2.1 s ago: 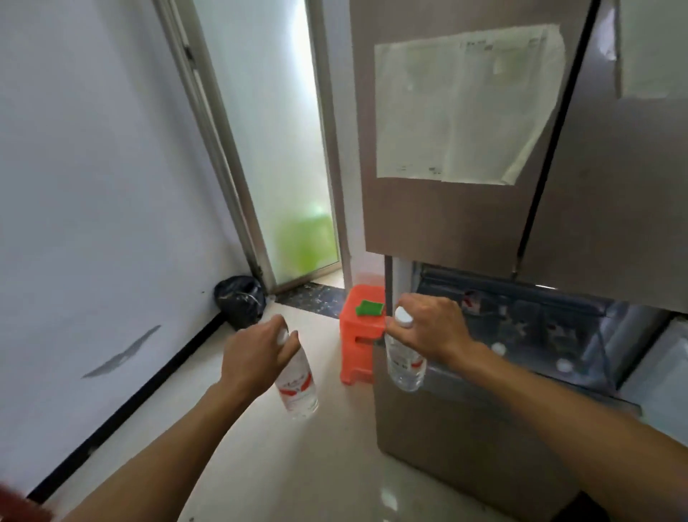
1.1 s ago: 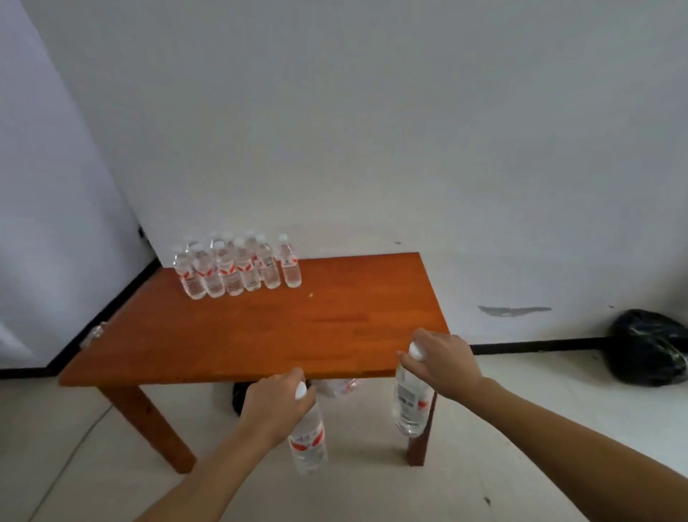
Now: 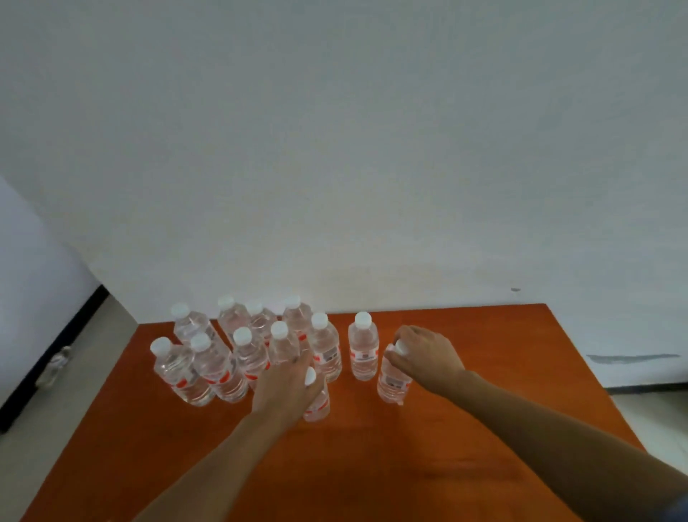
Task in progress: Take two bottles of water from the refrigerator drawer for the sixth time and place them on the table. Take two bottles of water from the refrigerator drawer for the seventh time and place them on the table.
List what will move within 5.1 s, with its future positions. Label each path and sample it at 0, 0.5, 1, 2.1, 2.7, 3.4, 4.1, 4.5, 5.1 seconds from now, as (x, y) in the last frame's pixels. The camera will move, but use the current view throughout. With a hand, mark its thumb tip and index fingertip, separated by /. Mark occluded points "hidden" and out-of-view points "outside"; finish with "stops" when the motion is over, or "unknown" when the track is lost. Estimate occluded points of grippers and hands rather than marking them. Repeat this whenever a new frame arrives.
clear water bottle with red label: (315, 398) (312, 382) (308, 375) stops
clear water bottle with red label: (394, 375) (388, 369) (383, 356) stops
left hand: (326, 367)/(314, 356) (322, 336)/(311, 328) (519, 407)/(502, 400) unknown
right hand: (384, 347)/(396, 341) (374, 347)/(386, 332) (615, 454)/(617, 428) unknown

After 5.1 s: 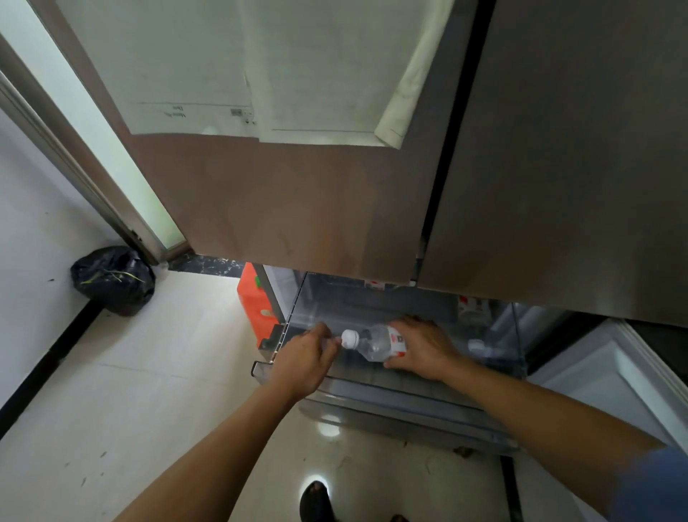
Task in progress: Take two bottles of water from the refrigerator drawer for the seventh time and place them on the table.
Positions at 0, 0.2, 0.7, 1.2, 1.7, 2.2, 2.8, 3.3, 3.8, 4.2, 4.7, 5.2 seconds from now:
clear water bottle with red label: (385, 342) (384, 340) (397, 352) (379, 356) (357, 354) (274, 436) hidden hidden hidden hidden hidden hidden
clear water bottle with red label: (473, 315) (473, 315) (474, 311) (463, 323) (482, 360) (412, 420) outside hidden hidden hidden hidden hidden
left hand: (340, 337)/(331, 343) (372, 327)/(362, 329) (370, 336)/(355, 335) (359, 334)/(346, 329) (376, 319)/(357, 314) (268, 360)/(239, 355) outside unknown
right hand: (384, 364)/(386, 328) (380, 366)/(383, 324) (455, 337)/(479, 317) (449, 347)/(471, 327) (498, 345)/(511, 343) (432, 372)/(465, 352) outside unknown

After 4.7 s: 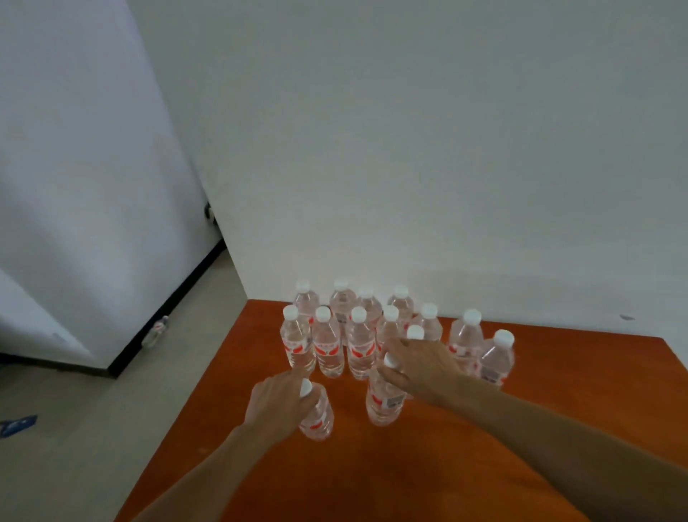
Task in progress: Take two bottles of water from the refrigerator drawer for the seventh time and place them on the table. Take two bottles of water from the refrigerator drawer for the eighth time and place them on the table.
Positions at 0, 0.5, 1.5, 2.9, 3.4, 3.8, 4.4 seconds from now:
clear water bottle with red label: (315, 410) (259, 348) (272, 396) hidden hidden hidden hidden
clear water bottle with red label: (385, 394) (293, 344) (322, 392) hidden hidden hidden hidden
left hand: (323, 381)/(313, 368) (274, 332)/(266, 331) (578, 467)/(558, 458) unknown
right hand: (376, 358)/(384, 342) (297, 341)/(307, 330) outside unknown

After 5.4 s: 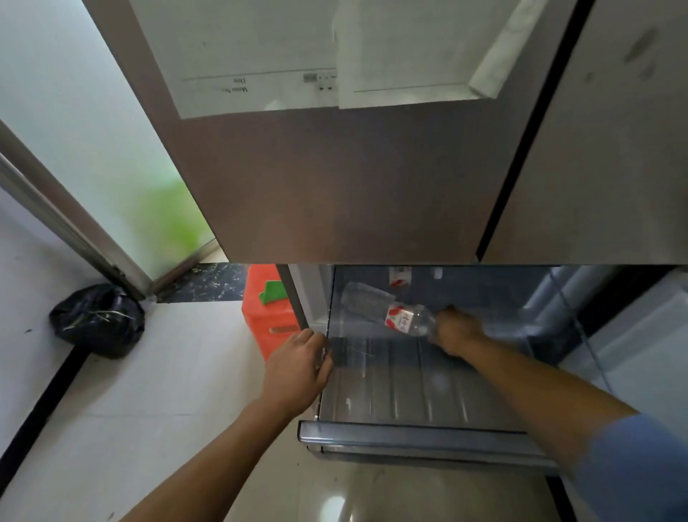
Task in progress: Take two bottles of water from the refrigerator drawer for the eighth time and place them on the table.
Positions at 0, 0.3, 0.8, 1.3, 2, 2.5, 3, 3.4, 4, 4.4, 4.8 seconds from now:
clear water bottle with red label: (391, 312) (395, 335) (391, 352) (387, 348) (387, 343) (379, 315) (358, 364) outside hidden hidden hidden
clear water bottle with red label: (398, 276) (398, 276) (398, 276) (402, 290) (451, 321) (466, 325) (509, 362) outside hidden hidden hidden
left hand: (330, 352)/(326, 350) (374, 351)/(367, 347) (413, 353)/(379, 335) (410, 353)/(372, 332) (405, 394)/(388, 387) (376, 318)/(359, 304) (356, 306)/(330, 297) outside unknown
right hand: (433, 337)/(439, 323) (419, 392)/(443, 395) (444, 303)/(451, 269) (425, 307)/(438, 288) (475, 370)/(480, 361) (491, 334)/(502, 324) (499, 300)/(520, 287) outside/(390, 462) unknown

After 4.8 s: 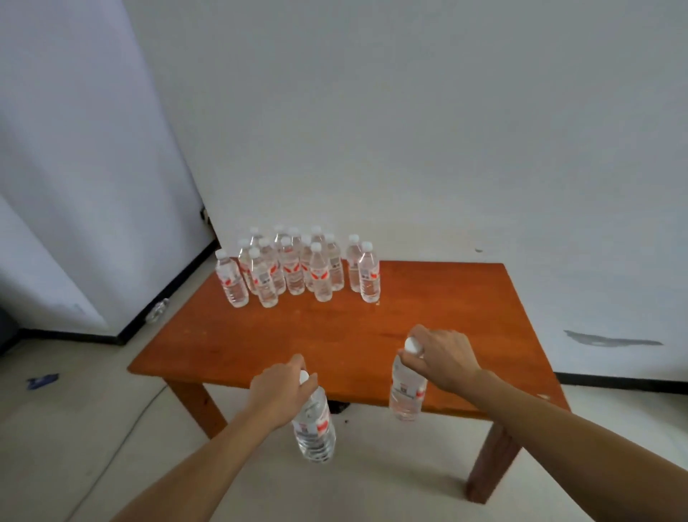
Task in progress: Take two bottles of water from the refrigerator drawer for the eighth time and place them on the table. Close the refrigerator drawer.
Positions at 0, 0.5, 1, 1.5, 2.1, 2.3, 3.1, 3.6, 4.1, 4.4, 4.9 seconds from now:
clear water bottle with red label: (313, 421) (277, 304) (277, 262) (277, 259) hidden hidden hidden hidden hidden hidden hidden
clear water bottle with red label: (407, 383) (341, 294) (332, 271) (333, 268) (333, 268) hidden hidden hidden hidden hidden hidden
left hand: (317, 368)/(304, 373) (281, 276)/(275, 273) (290, 250)/(290, 244) (300, 231)/(299, 231) (436, 313)/(431, 311) (531, 409)/(524, 400) unknown
right hand: (396, 346)/(412, 340) (331, 266)/(341, 261) (324, 251)/(335, 249) (335, 245)/(342, 234) (482, 349)/(495, 348) (623, 500)/(651, 503) unknown

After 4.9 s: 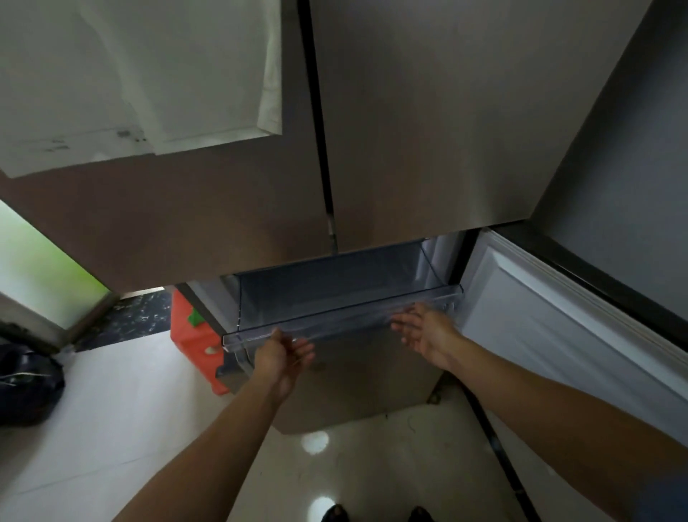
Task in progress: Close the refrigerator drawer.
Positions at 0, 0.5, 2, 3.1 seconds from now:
clear plastic refrigerator drawer: (339, 299) (331, 286) (313, 274) (313, 274)
refrigerator compartment door with white lining: (581, 339) (581, 339) outside (341, 461)
left hand: (281, 331)/(296, 336) (281, 294)/(294, 288) (398, 429)/(386, 427) (202, 463)/(200, 432)
right hand: (416, 305)/(400, 313) (400, 270)/(389, 275) (681, 356)/outside (316, 441)/(331, 385)

